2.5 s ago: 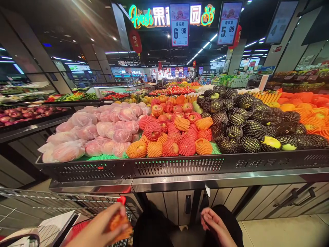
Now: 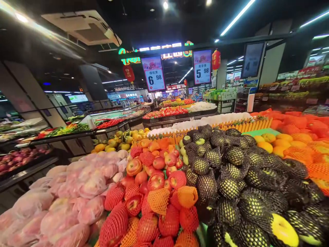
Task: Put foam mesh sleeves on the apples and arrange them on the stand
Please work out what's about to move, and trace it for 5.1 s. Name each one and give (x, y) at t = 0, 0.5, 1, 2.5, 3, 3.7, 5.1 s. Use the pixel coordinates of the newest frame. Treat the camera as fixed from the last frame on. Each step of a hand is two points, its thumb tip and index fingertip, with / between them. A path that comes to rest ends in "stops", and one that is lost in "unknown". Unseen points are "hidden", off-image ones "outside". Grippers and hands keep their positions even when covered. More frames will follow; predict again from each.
orange foam mesh sleeve: hidden outside outside (127, 232) (125, 235) (125, 228) (125, 221)
red-yellow apple: hidden hidden (167, 176) (132, 200) (126, 204) (118, 217) (127, 215)

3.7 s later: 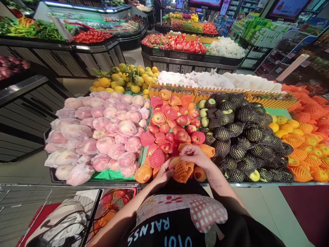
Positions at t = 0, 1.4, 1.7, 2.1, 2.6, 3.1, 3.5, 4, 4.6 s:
orange foam mesh sleeve: (183, 171) (170, 161) (174, 165) (172, 171) (178, 174) (170, 173) (171, 166) (182, 115) (166, 96)
red-yellow apple: (175, 163) (171, 158) (175, 163) (173, 174) (179, 177) (171, 173) (171, 166) (182, 115) (166, 96)
left hand: (173, 170)/(180, 159) (161, 158)/(171, 156) unknown
right hand: (180, 159)/(181, 157) (182, 164)/(179, 159) (183, 170)/(180, 172) (183, 171)/(186, 170) (186, 165)/(188, 164) (169, 183)/(171, 162) (172, 166)/(171, 156) (177, 113)/(181, 109) (155, 111)/(159, 98)

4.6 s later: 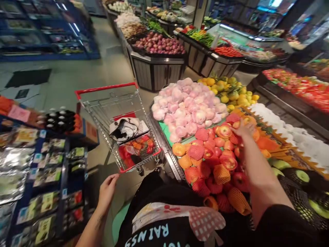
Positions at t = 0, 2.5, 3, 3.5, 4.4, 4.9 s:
orange foam mesh sleeve: (249, 123) (253, 134) stops
red-yellow apple: (249, 123) (253, 134) stops
bunch of red and orange foam sleeves: (137, 148) (118, 144) (122, 132) (208, 135) (211, 129) (216, 122)
orange foam mesh sleeve: hidden hidden hidden (212, 154) (236, 169) (231, 180)
left hand: (120, 174)/(119, 176) (121, 143)/(120, 141) (123, 131)/(117, 128) (211, 140)/(209, 126) (214, 131)/(210, 120) (220, 132)/(218, 119)
right hand: (227, 126)/(240, 120) (191, 159)/(192, 150) (233, 187)/(234, 180) (245, 187)/(247, 179) (241, 172)/(240, 173) (239, 188)/(232, 189)

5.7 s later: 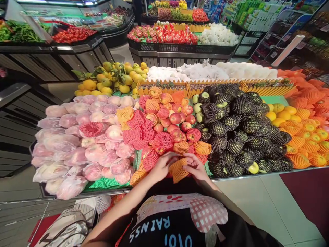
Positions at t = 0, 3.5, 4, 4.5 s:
orange foam mesh sleeve: (178, 169) (183, 179) (174, 170) (175, 168)
right hand: (183, 167)/(183, 156) (166, 162)/(174, 166) (184, 170)/(183, 164) (184, 172)/(186, 169)

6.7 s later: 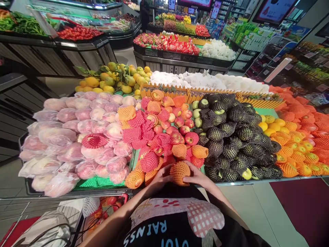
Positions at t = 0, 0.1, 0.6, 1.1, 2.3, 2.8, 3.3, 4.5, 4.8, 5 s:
orange foam mesh sleeve: (180, 173) (181, 173) (181, 176) (181, 169) (184, 161) (186, 106) (187, 99) stops
red apple: (180, 175) (181, 175) (181, 181) (182, 169) (189, 162) (186, 106) (187, 100) stops
left hand: (173, 176)/(176, 165) (174, 175)/(176, 164) (173, 169)/(172, 168) (171, 168)/(171, 170) (171, 166)/(171, 170) (169, 175)/(170, 178) (169, 170)/(170, 174) (167, 167)/(175, 167) (169, 171)/(172, 166) (163, 167)/(168, 170)
right hand: (185, 180)/(180, 165) (183, 179)/(181, 166) (186, 181)/(185, 170) (187, 175)/(182, 166) (192, 161)/(187, 155) (186, 100)/(191, 100) (187, 96)/(195, 96) (174, 171)/(179, 165) (180, 163)/(177, 159) (180, 148)/(177, 152)

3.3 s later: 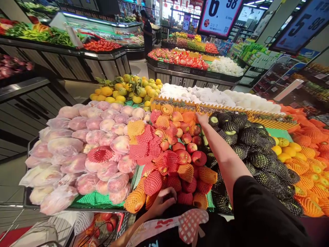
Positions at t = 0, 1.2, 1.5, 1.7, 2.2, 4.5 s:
red foam mesh sleeve: hidden (179, 204) (184, 199) (175, 197) (176, 196) (181, 208)
red-yellow apple: (196, 140) (196, 140) (196, 140) (196, 140) (192, 149) (178, 201)
left hand: (175, 199)/(175, 202) (172, 193)/(180, 192) (174, 199)/(177, 192) (168, 193)/(173, 196) (167, 196)/(171, 196) (164, 198)/(164, 196)
right hand: (197, 113)/(205, 114) (181, 203)/(186, 195) (188, 192)/(184, 185) (188, 173)/(184, 176) (189, 154)/(191, 144) (192, 198)/(190, 197)

